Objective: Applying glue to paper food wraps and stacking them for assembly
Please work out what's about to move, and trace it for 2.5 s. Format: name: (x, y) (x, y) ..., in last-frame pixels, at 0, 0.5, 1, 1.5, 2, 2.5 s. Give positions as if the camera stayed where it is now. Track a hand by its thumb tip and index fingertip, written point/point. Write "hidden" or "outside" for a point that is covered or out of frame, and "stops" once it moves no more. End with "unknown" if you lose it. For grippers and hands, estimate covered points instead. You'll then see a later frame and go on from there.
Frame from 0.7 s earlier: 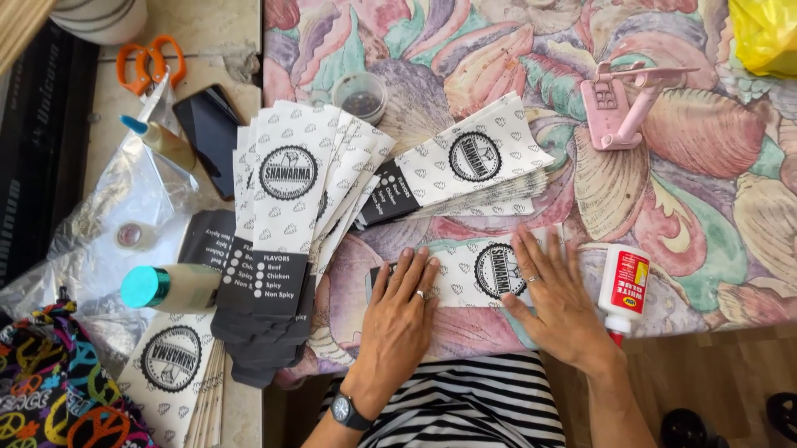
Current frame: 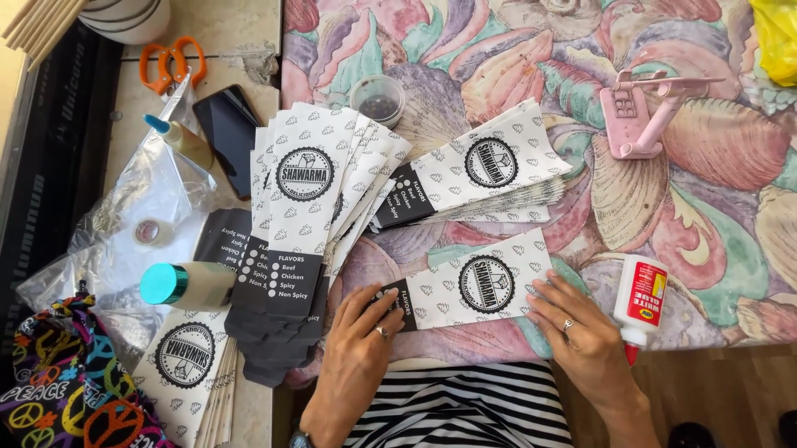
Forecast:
white and black shawarma paper wrap: (458, 287) (462, 285) (462, 284) (457, 285) (479, 325) (287, 219)
white and black shawarma paper wrap: (467, 173) (467, 173) (467, 173) (467, 173) (466, 170) (481, 272)
left hand: (397, 322)/(399, 313) (380, 330)/(391, 318) (378, 329)/(394, 315) (424, 350)/(422, 315) (401, 354)/(401, 344) (263, 291)/(272, 254)
right hand: (531, 317)/(527, 297) (541, 315)/(537, 295) (553, 309)/(551, 292) (506, 314)/(519, 259) (527, 209)/(519, 172) (515, 316)/(513, 293)

